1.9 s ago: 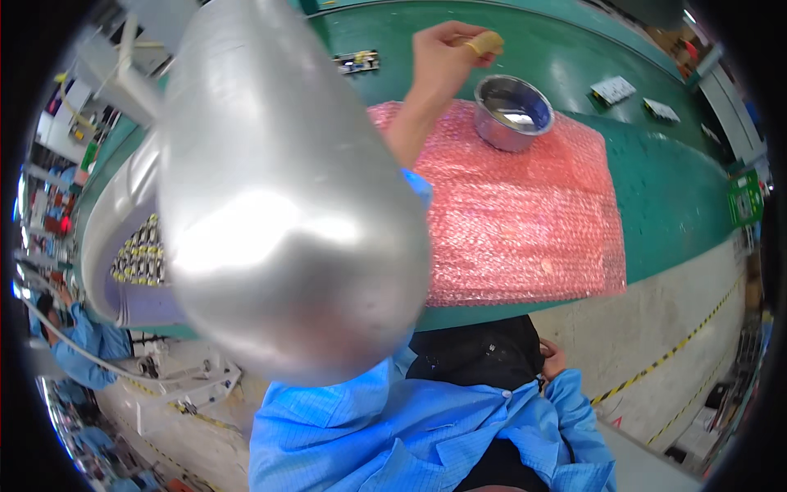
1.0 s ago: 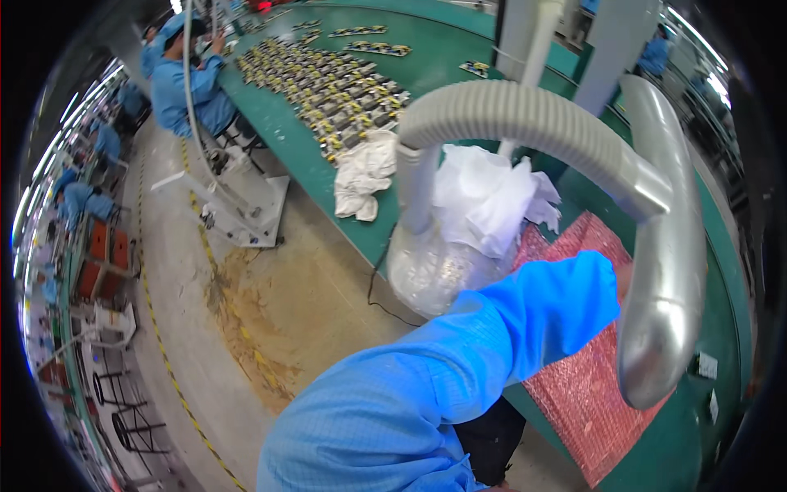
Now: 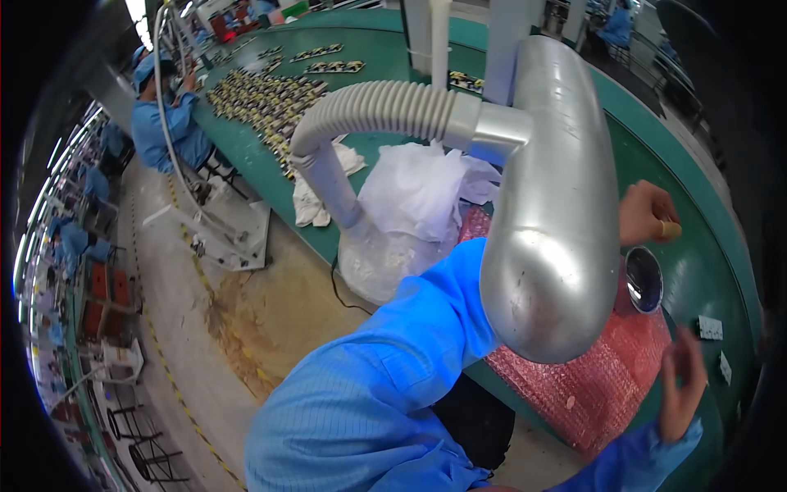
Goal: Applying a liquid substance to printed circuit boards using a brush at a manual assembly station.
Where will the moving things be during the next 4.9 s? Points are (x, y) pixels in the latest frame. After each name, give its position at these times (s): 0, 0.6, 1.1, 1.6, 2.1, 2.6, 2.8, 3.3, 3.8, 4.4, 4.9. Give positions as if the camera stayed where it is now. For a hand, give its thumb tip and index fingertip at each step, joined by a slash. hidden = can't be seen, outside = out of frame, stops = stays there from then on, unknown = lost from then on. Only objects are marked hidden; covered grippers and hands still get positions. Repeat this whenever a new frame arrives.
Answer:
yellow-handled flat brush: hidden hidden (694, 234) (696, 231) (704, 252) (701, 258) (699, 261) (689, 260) (684, 258) (670, 260) (678, 259)
long white circuit board: (591, 162) (591, 162) (591, 162) (591, 162) (591, 162) (588, 160) (592, 164) (593, 168) (620, 149) (628, 132) (633, 138)
left hand: (674, 231)/(673, 225) (679, 221)/(676, 212) (683, 234)/(680, 224) (679, 216)/(683, 209) (602, 175)/(600, 165) (617, 178)/(597, 153) (619, 181)/(598, 152) (612, 188)/(596, 163) (616, 134)/(607, 133) (605, 100)/(608, 115) (604, 101)/(610, 118)
right hand: (667, 368)/(682, 336) (678, 227)/(683, 202) (679, 236)/(684, 213) (704, 234)/(706, 214) (712, 255)/(713, 235) (709, 260)/(710, 247) (708, 261)/(708, 249) (697, 258)/(698, 247) (696, 256)/(695, 248) (680, 254)/(680, 253) (690, 251)/(688, 250)

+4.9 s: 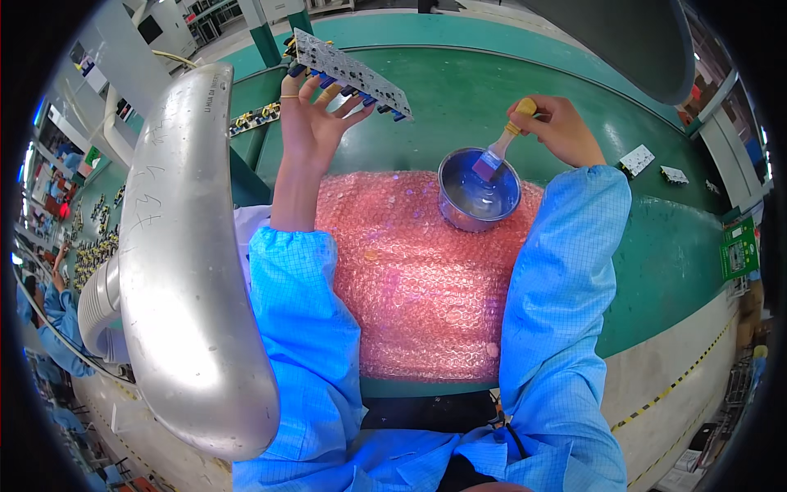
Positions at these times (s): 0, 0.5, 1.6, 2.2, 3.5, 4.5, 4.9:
yellow-handled flat brush: (507, 138) (524, 122) (524, 82) (439, 63) (501, 82) (511, 78) (495, 85)
long white circuit board: (350, 74) (353, 77) (366, 74) (422, 83) (409, 71) (424, 73) (415, 69)
left hand: (296, 69)/(328, 72) (297, 72)/(331, 75) (305, 72)/(339, 70) (357, 82)/(392, 68) (304, 80)/(354, 57) (321, 75)/(375, 50) (299, 74)/(354, 54)
right hand: (514, 120)/(513, 120) (539, 103)/(537, 104) (553, 76)/(543, 66) (488, 56)/(470, 47) (535, 73)/(530, 70) (538, 73)/(532, 71) (515, 91)/(511, 78)

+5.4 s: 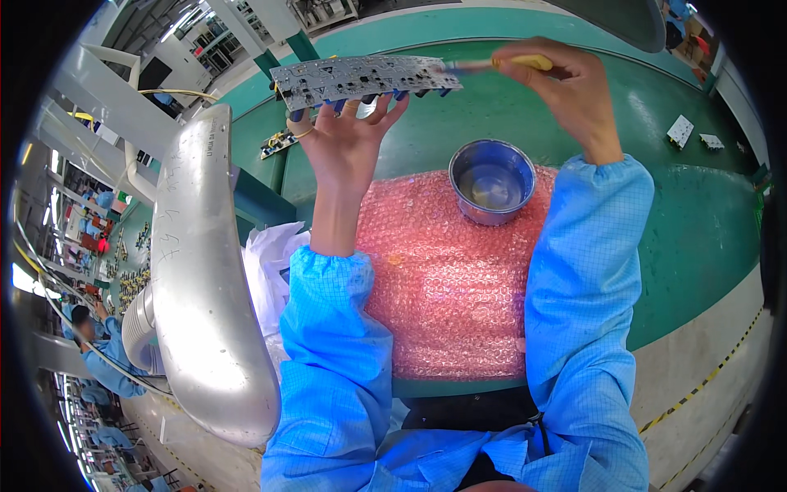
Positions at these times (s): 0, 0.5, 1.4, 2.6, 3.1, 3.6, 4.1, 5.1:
yellow-handled flat brush: (489, 64) (464, 66) (457, 81) (491, 55) (499, 52) (487, 56) (489, 71) (506, 142)
long white circuit board: (365, 79) (403, 85) (390, 85) (413, 98) (515, 110) stops
long white circuit board: (282, 141) (282, 141) (282, 141) (282, 141) (282, 141) (340, 119) (331, 119) (356, 109)
left hand: (292, 99)/(343, 70) (319, 96)/(372, 72) (339, 99)/(373, 79) (330, 108)/(365, 103) (405, 107)/(409, 104) (351, 114)/(323, 116) (356, 107)/(329, 109) (295, 113)/(328, 113)
right hand: (499, 71)/(494, 56) (483, 75)/(477, 60) (478, 84)/(470, 60) (514, 50)/(506, 37) (522, 45)/(517, 33) (501, 52)/(503, 42) (498, 65)/(496, 61) (514, 126)/(512, 122)

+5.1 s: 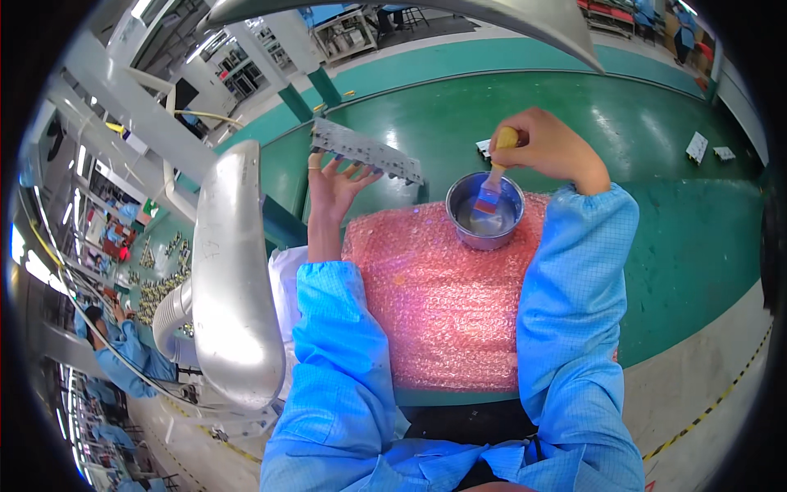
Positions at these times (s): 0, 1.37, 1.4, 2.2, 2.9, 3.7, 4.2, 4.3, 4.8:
yellow-handled flat brush: (496, 173) (510, 134) (511, 135) (523, 110) (418, 114) (492, 109) (512, 107) (508, 97) (427, 103)
long white circuit board: (366, 150) (359, 155) (359, 154) (350, 129) (380, 145) (378, 132) (376, 132) (385, 133) (397, 152)
left hand: (319, 149)/(347, 149) (332, 153)/(356, 151) (330, 152)/(354, 149) (301, 138)/(344, 118) (368, 145)/(400, 121) (325, 143)/(367, 113) (321, 144)/(364, 115) (327, 142)/(369, 116) (376, 143)/(413, 121)
right hand: (501, 159)/(501, 155) (509, 121)/(513, 119) (507, 123)/(511, 119) (538, 92)/(535, 87) (444, 95)/(437, 91) (503, 95)/(507, 92) (520, 91)/(526, 87) (519, 83)/(521, 79) (458, 87)/(451, 86)

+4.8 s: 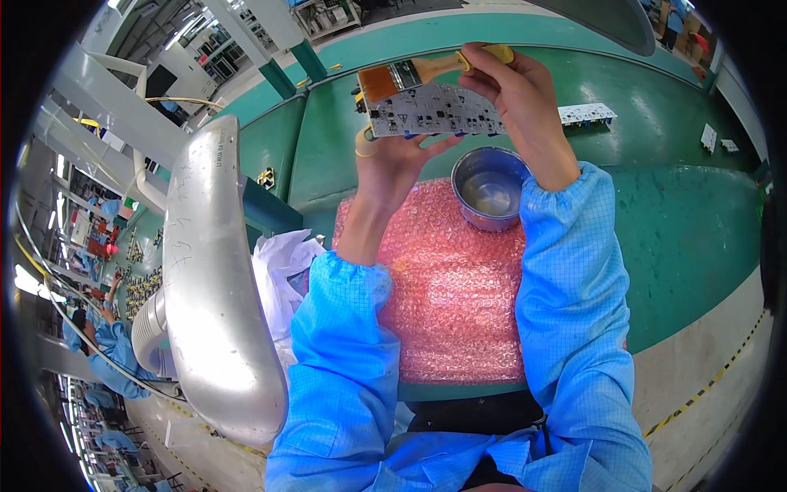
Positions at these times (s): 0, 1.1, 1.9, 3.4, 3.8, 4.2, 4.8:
yellow-handled flat brush: (435, 66) (475, 83) (465, 87) (433, 73) (436, 71) (465, 56) (505, 76)
long white circuit board: (435, 111) (378, 90) (382, 91) (421, 101) (422, 102) (412, 101) (383, 86)
left hand: (374, 111)/(415, 87) (304, 108)/(351, 81) (320, 105)/(361, 86) (369, 107)/(402, 99) (375, 107)/(404, 101) (369, 110)/(396, 100) (314, 104)/(362, 78)
right hand: (473, 50)/(462, 49) (488, 86)/(485, 73) (476, 88)/(471, 75) (451, 81)/(447, 66) (455, 81)/(447, 61) (502, 44)/(491, 30) (527, 60)/(524, 63)

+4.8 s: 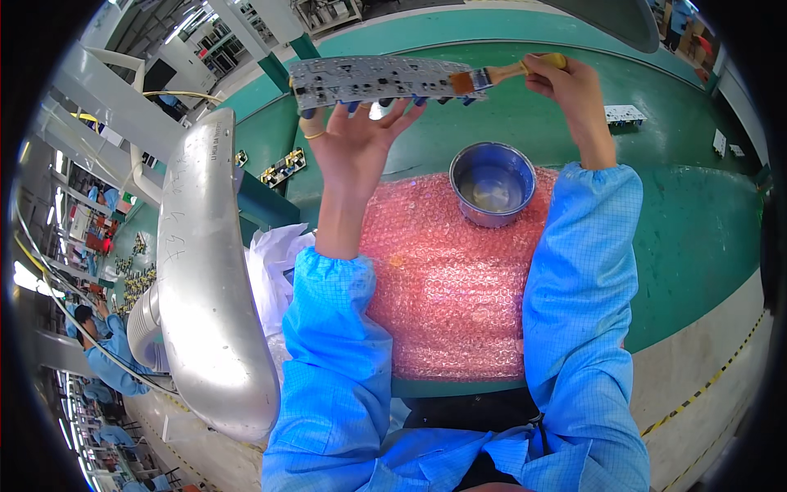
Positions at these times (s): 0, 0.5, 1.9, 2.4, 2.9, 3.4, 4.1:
yellow-handled flat brush: (507, 73) (524, 60) (510, 66) (497, 83) (500, 144) (505, 131) (508, 119)
long white circuit board: (384, 80) (383, 120) (492, 109) stops
long white circuit board: (283, 169) (283, 169) (293, 165) (304, 158) (352, 102) (349, 98) (357, 102)
left hand: (314, 97)/(363, 72) (328, 119)/(358, 116) (305, 154)/(287, 159) (321, 144)/(308, 149) (310, 109)/(327, 104) (310, 105)/(335, 101) (324, 103)/(345, 98)
right hand: (529, 57)/(526, 59) (543, 48)/(545, 48) (524, 50)/(524, 47) (510, 64)/(512, 64) (501, 136)/(496, 127) (505, 119)/(502, 110) (509, 99)/(513, 94)

